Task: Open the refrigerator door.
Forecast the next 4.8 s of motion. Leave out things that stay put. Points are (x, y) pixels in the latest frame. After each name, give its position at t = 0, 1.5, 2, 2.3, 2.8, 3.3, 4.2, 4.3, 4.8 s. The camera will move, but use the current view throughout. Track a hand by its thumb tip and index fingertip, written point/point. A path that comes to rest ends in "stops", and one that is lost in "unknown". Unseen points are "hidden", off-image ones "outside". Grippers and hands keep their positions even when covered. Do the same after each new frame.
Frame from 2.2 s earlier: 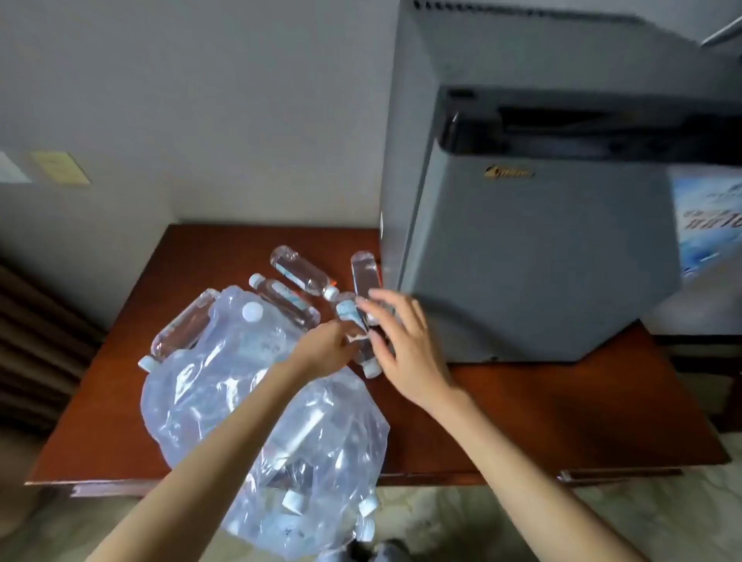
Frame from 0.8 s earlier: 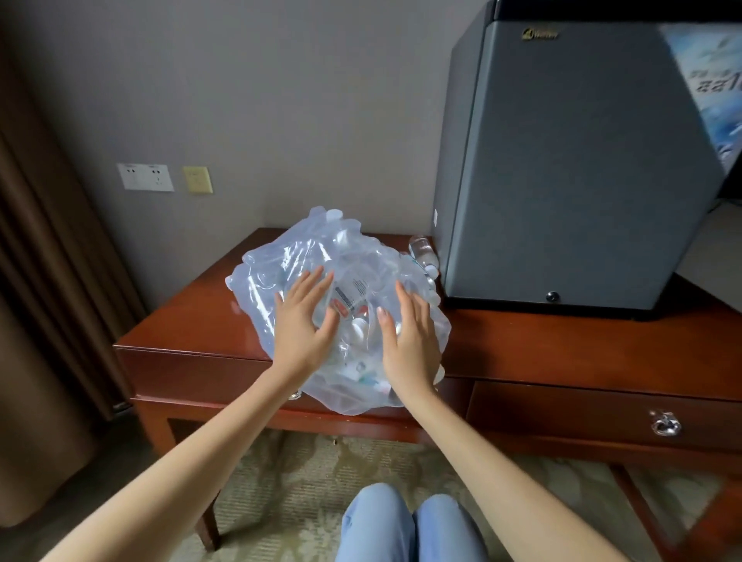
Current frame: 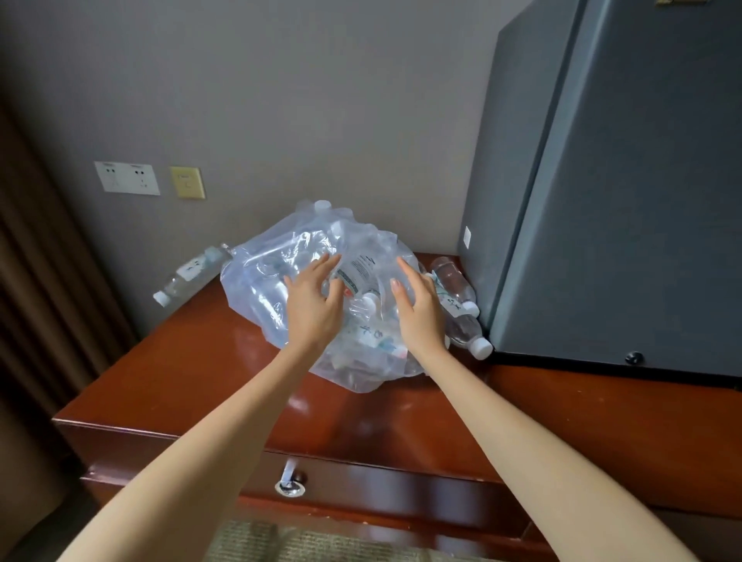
gray mini refrigerator door: (638, 185) (710, 184) (737, 191) outside outside hidden hidden hidden outside
clear water bottle with white cap: (377, 342) (383, 355) stops
left hand: (336, 273)/(338, 252) (486, 348)/(500, 325) (475, 364)/(501, 349) (503, 388)/(529, 385) (596, 494)/(646, 469) outside outside outside outside
right hand: (396, 279)/(399, 258) (495, 308)/(491, 289) (502, 322)/(494, 307) (530, 376)/(530, 367) (702, 500)/(685, 430) outside outside outside outside

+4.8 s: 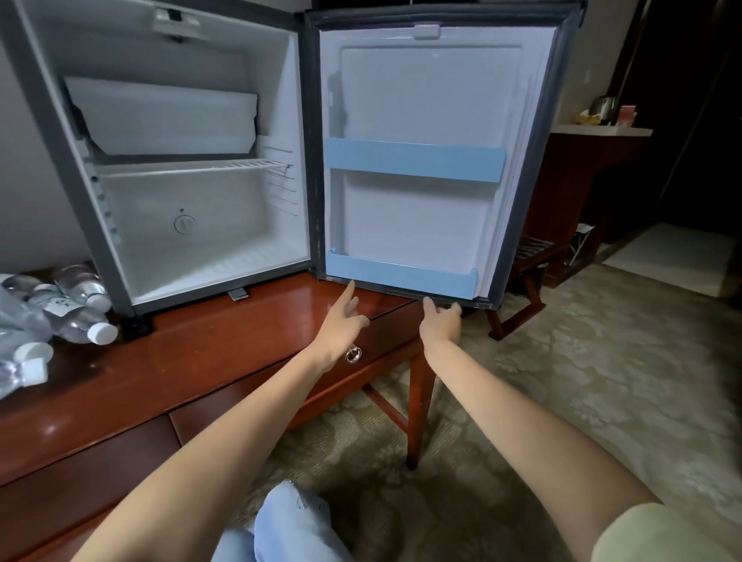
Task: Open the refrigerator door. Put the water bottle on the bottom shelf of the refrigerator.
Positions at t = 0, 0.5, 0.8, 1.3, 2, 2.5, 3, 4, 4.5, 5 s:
gray mini refrigerator door: (429, 160) (293, 197) stops
clear water bottle with white cap: (67, 314) (67, 314) (67, 314) (67, 314) (77, 315) (81, 314) (99, 323) (172, 327) (166, 338) (165, 334)
left hand: (365, 323)/(353, 281) (202, 334)/(184, 296) (57, 371)/(47, 327) outside outside outside (79, 383)/(99, 324) (153, 340)/(120, 318) (150, 338)/(124, 330) (150, 337)/(121, 324)
right hand: (428, 298)/(453, 301) (271, 294)/(273, 290) (148, 320)/(147, 320) (16, 383)/(31, 351) (72, 342)/(86, 318) (84, 340)/(101, 322) (102, 344)/(117, 335) (207, 298)/(221, 284) (201, 301)/(220, 281) (184, 297)/(211, 282)

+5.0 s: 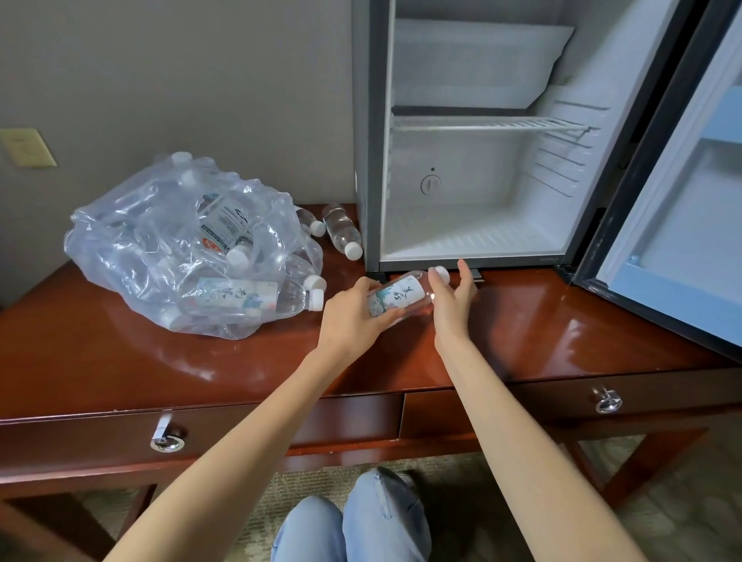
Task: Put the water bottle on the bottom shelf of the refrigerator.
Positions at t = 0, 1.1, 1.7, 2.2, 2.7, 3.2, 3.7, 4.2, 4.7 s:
clear water bottle with white cap: (397, 297) (409, 264) (426, 203) (410, 192) (401, 174) stops
left hand: (399, 306)/(376, 283) (403, 305)/(387, 266) (429, 241)/(408, 208) (408, 249)/(395, 207) (408, 229)/(386, 198) (404, 219)/(380, 194) (404, 219)/(382, 191) (406, 226)/(388, 193) (406, 252)/(417, 229)
right hand: (432, 270)/(457, 259) (401, 284)/(410, 259) (422, 228)/(427, 200) (406, 214)/(413, 189) (398, 193)/(404, 175) (397, 190)/(399, 172) (396, 191)/(395, 181) (401, 192)/(418, 179) (406, 225)/(403, 224)

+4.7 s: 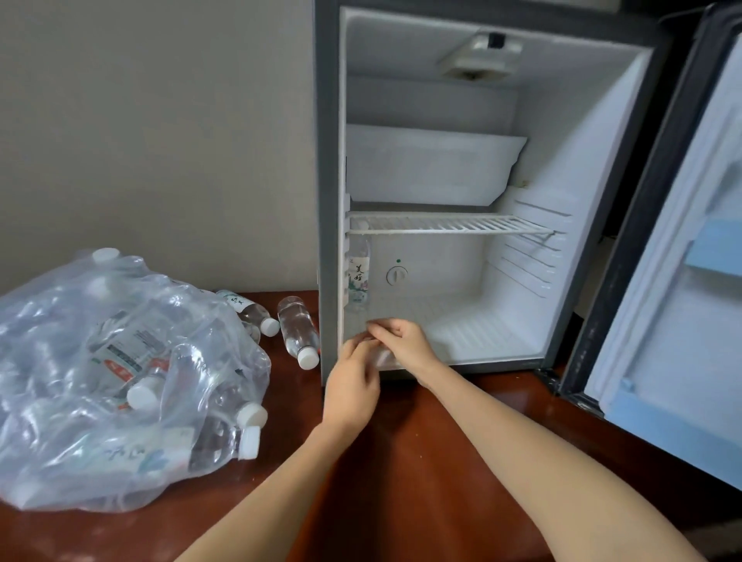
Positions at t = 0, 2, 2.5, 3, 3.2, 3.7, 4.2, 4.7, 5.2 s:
clear water bottle with white cap: (299, 330) (299, 330) (303, 339) (314, 383) (335, 379) (336, 378) (345, 376) (353, 382) (353, 376)

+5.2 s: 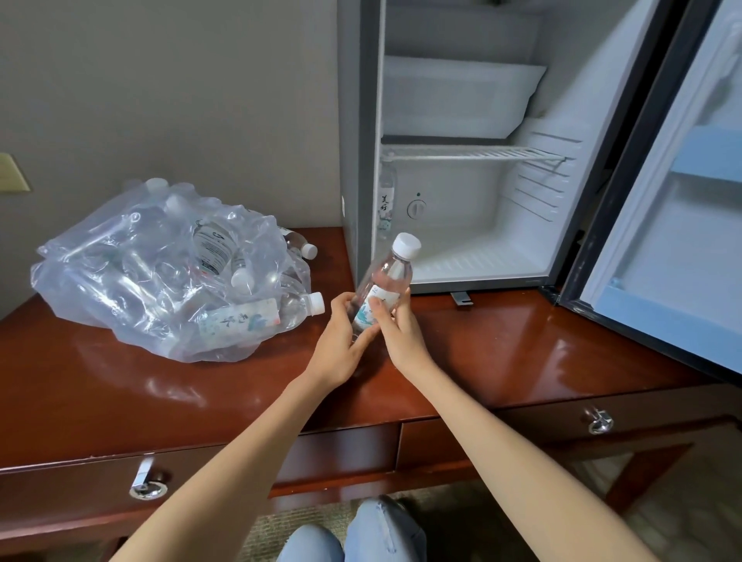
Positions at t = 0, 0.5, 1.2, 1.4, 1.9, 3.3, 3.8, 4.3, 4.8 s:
clear water bottle with white cap: (383, 287) (373, 295) (438, 298) (439, 295) (438, 287) (414, 211) (410, 204) (411, 198) (411, 198)
left hand: (376, 325)/(355, 297) (378, 342)/(364, 308) (444, 338)/(428, 310) (446, 332)/(430, 305) (444, 322)/(426, 285) (414, 233)/(399, 222) (396, 233)/(394, 222) (403, 241)/(404, 222) (406, 246)/(400, 216)
right hand: (368, 299)/(380, 283) (368, 319)/(371, 308) (436, 318)/(434, 310) (437, 313)/(440, 303) (434, 306)/(438, 293) (412, 226)/(412, 219) (407, 218)/(407, 213) (405, 212)/(418, 206) (408, 212)/(417, 205)

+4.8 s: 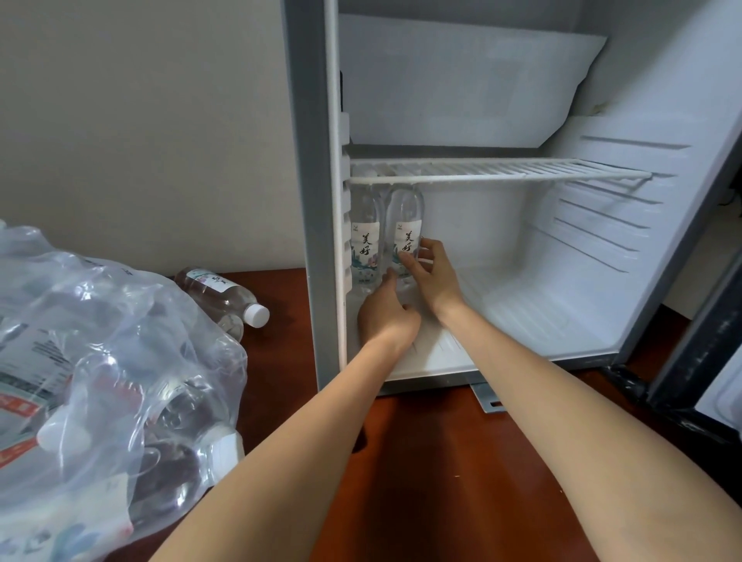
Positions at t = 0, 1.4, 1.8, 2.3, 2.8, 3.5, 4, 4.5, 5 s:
plastic-wrapped pack of water bottles: (107, 394) (107, 394) (107, 394) (2, 381) outside outside stops
clear water bottle with white cap: (102, 504) (102, 504) (101, 495) (126, 479) (261, 445) (317, 458) (321, 479) (292, 460) (326, 447)
left hand: (400, 305)/(389, 260) outside outside/(162, 497) (197, 494)/(176, 447) (218, 519)/(192, 443) (291, 539)/(254, 487) (312, 543)/(271, 488) (293, 504)/(269, 455) outside/(288, 446)
right hand: (401, 253)/(414, 242) (227, 508)/(227, 508) (214, 449)/(246, 424) (216, 433)/(213, 451) (348, 408)/(336, 413) (392, 389)/(373, 404) (392, 386)/(369, 399) (319, 428)/(307, 436) (339, 460)/(312, 437)

